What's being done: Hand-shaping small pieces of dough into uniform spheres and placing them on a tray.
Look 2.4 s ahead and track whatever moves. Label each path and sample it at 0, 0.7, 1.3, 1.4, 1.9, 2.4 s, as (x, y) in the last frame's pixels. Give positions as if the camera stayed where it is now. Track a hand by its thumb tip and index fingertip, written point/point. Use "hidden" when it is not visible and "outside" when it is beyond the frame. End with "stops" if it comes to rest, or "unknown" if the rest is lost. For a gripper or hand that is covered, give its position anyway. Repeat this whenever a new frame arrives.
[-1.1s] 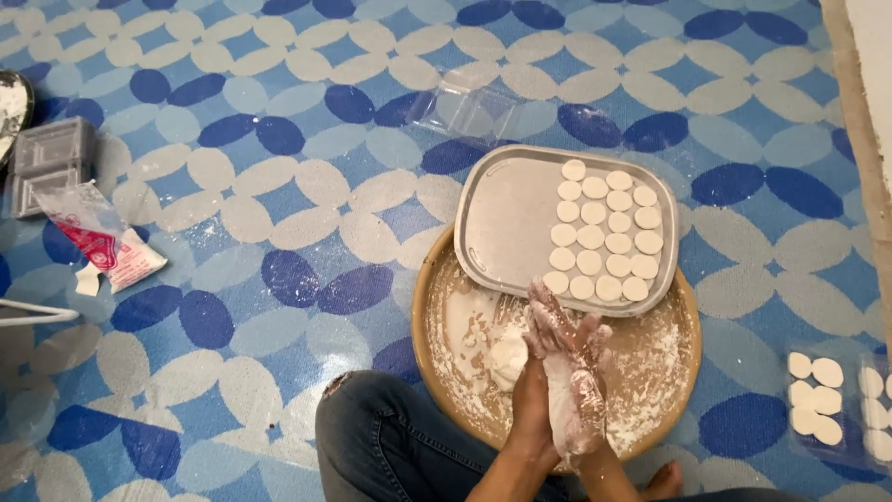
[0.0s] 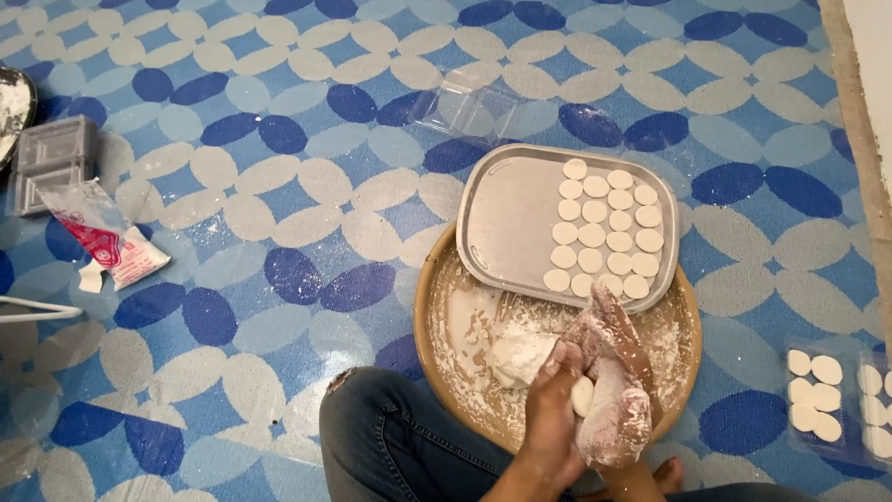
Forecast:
left hand: (579, 359)/(595, 334) (599, 392)/(602, 347) (543, 350)/(612, 350) (545, 343)/(614, 354) (551, 339)/(605, 352) (563, 347)/(597, 318)
right hand: (591, 473)/(612, 437) (674, 360)/(669, 310) (624, 343)/(603, 294) (611, 347)/(589, 292) (577, 350)/(571, 299) (582, 371)/(604, 290)

